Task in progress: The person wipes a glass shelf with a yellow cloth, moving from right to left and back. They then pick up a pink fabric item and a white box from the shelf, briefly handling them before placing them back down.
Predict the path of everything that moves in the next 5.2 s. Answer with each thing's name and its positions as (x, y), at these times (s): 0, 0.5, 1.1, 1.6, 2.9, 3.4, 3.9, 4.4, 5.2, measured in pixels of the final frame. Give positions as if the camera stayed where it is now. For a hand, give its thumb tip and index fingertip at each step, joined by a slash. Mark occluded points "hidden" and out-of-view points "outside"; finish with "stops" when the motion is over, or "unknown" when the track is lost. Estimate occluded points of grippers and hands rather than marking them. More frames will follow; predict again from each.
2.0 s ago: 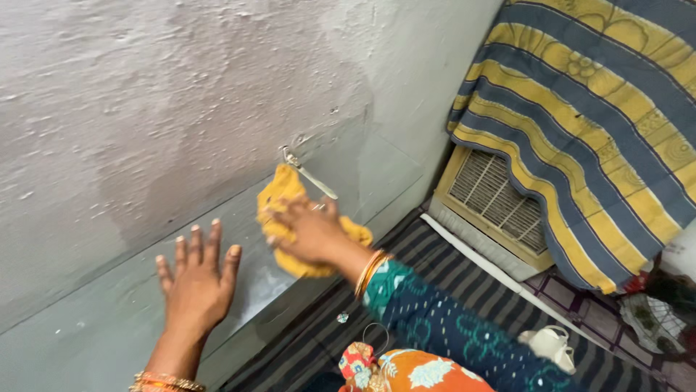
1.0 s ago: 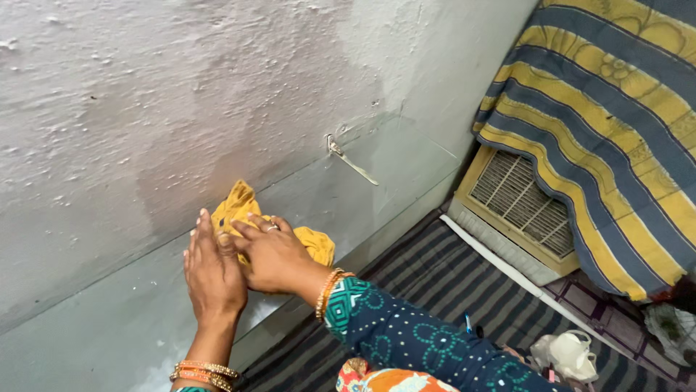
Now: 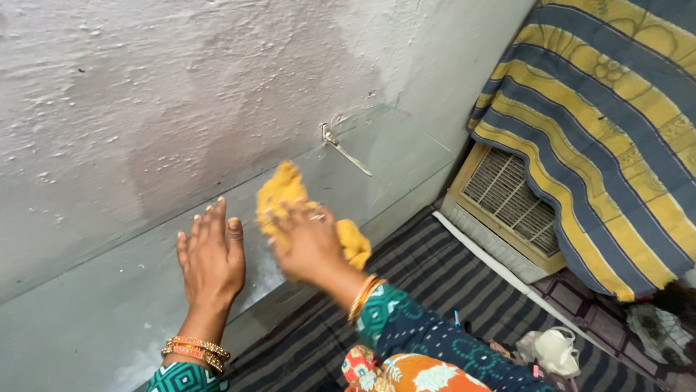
yellow cloth: (302, 220) (315, 210) (324, 186) (259, 232) (279, 223) (276, 210) (140, 297) (331, 200) (139, 285)
left hand: (236, 222)/(219, 201) (242, 219)/(228, 200) (243, 223)/(226, 207) (165, 252)/(150, 236) (118, 305)/(88, 284) (111, 303)/(78, 284) (70, 308)/(36, 287) (95, 304)/(66, 286) (81, 303)/(43, 281)
right hand: (275, 242)/(271, 213) (292, 221)/(285, 194) (287, 198)/(296, 165) (240, 253)/(223, 233) (255, 232)/(250, 209) (242, 228)/(250, 198) (117, 348)/(99, 324) (306, 198)/(304, 177) (124, 330)/(100, 307)

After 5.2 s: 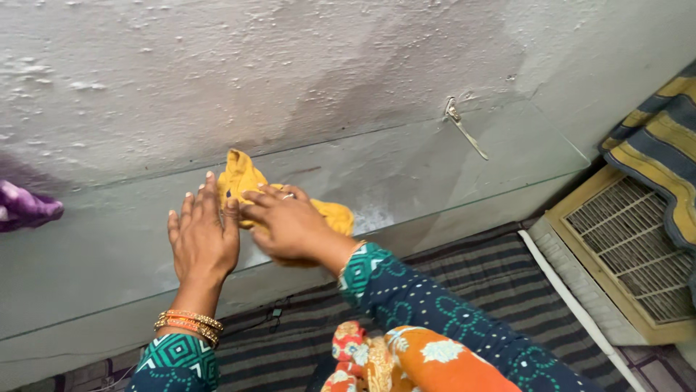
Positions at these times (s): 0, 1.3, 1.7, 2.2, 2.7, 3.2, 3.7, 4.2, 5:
yellow cloth: (272, 200) (303, 196) (418, 170) (243, 207) (218, 213) (318, 197) (173, 229) (262, 205) (35, 259)
left hand: (233, 200)/(209, 175) (234, 189)/(206, 166) (235, 197)/(207, 173) (94, 232)/(72, 204) (103, 240)/(78, 206) (113, 238)/(88, 206) (97, 237)/(77, 205) outside outside
right hand: (256, 233)/(241, 208) (300, 223)/(278, 199) (392, 167)/(396, 143) (202, 225)/(209, 191) (193, 220)/(190, 192) (287, 196)/(303, 171) (149, 252)/(151, 221) (229, 216)/(237, 182) (23, 299)/outside

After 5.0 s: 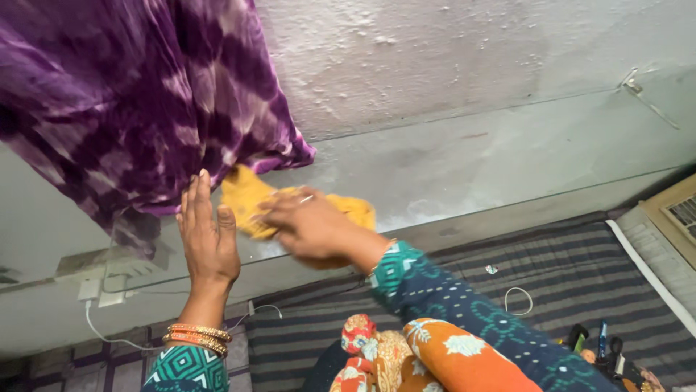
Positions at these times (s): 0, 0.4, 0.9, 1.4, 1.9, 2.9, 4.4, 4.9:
yellow cloth: (285, 209) (376, 174) (298, 197) (280, 199) (242, 214) (196, 233) (244, 226) (262, 205)
left hand: (228, 207)/(203, 172) (236, 208)/(209, 174) (265, 204)/(230, 171) (219, 196)/(201, 179) (177, 198)/(170, 180) (123, 239)/(122, 211) (194, 194)/(203, 172) (185, 204)/(182, 185)
right hand: (281, 240)/(261, 219) (357, 185)/(349, 163) (268, 232)/(239, 213) (261, 232)/(238, 212) (220, 248)/(202, 220) (134, 275)/(131, 243) (199, 253)/(198, 227) (242, 203)/(239, 182)

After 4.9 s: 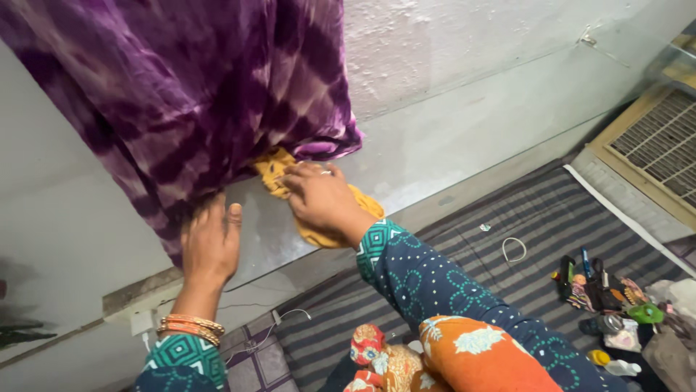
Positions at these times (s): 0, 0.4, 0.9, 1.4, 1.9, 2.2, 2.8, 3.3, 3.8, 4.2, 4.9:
yellow cloth: (311, 196) (293, 215) (305, 201) (411, 161) (361, 187) (412, 169) (434, 154) (458, 145) (540, 120) (464, 147) (544, 115)
left hand: (236, 209)/(220, 194) (235, 213)/(215, 185) (258, 218)/(235, 186) (263, 217)/(251, 194) (360, 193)/(335, 159) (357, 197)/(330, 167) (366, 191)/(339, 159) (418, 171)/(380, 142) (415, 173)/(378, 143) (412, 157)/(369, 140) (453, 141)/(412, 119)
right hand: (294, 197)/(282, 179) (242, 241)/(231, 218) (291, 209)/(279, 192) (390, 156)/(390, 139) (329, 208)/(322, 181) (396, 169)/(392, 151) (411, 161)/(409, 142) (445, 145)/(437, 128) (524, 113)/(525, 98) (446, 161)/(438, 138) (523, 110)/(523, 93)

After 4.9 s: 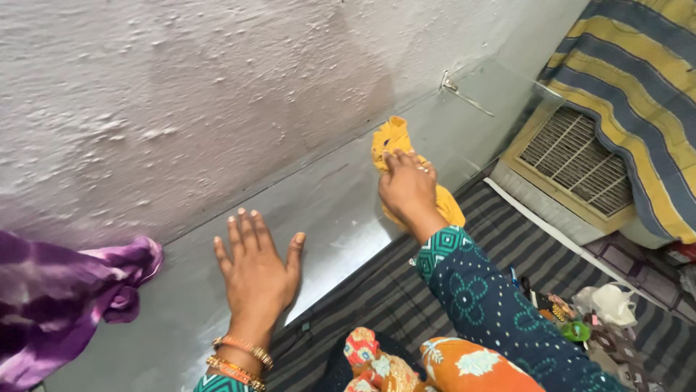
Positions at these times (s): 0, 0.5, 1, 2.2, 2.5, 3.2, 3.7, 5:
yellow cloth: (411, 176) (320, 222) (410, 162) (471, 125) (477, 122) (488, 104) (491, 132) (530, 91)
left hand: (299, 236)/(251, 214) (294, 241)/(248, 218) (315, 237)/(268, 215) (438, 173)/(407, 150) (432, 172)/(401, 151) (426, 174)/(396, 152) (440, 168)/(406, 145) (478, 143)/(449, 123)
right hand: (388, 174)/(387, 153) (300, 231)/(284, 208) (389, 158)/(379, 140) (451, 118)/(441, 103) (459, 118)/(447, 105) (479, 95)/(472, 86) (484, 137)/(470, 126) (527, 83)/(518, 73)

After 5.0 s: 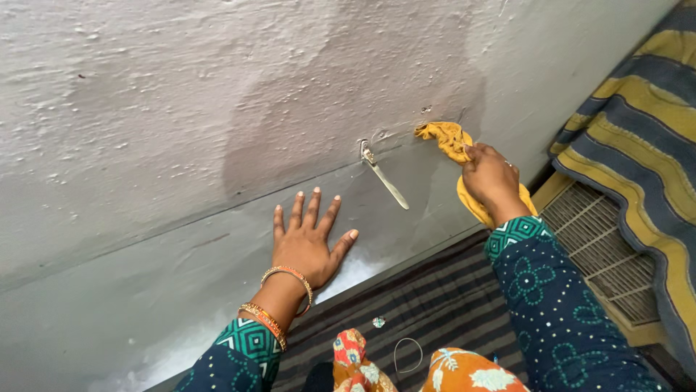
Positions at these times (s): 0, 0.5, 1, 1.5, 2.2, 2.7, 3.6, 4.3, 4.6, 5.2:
yellow cloth: (475, 172) (422, 223) (380, 222) (290, 259) (251, 283) (154, 322) (65, 360) (19, 346) outside (88, 315)
left hand: (355, 234)/(337, 198) (355, 235)/(337, 201) (272, 256)/(259, 222) (243, 269)/(230, 240) (181, 334)/(169, 290) (70, 361)/(58, 311) outside outside outside outside
right hand: (470, 163)/(466, 147) (413, 224)/(409, 199) (372, 218)/(359, 198) (268, 268)/(254, 242) (233, 296)/(211, 272) (128, 348)/(118, 333) outside/(16, 390) outside outside (53, 324)/(50, 296)

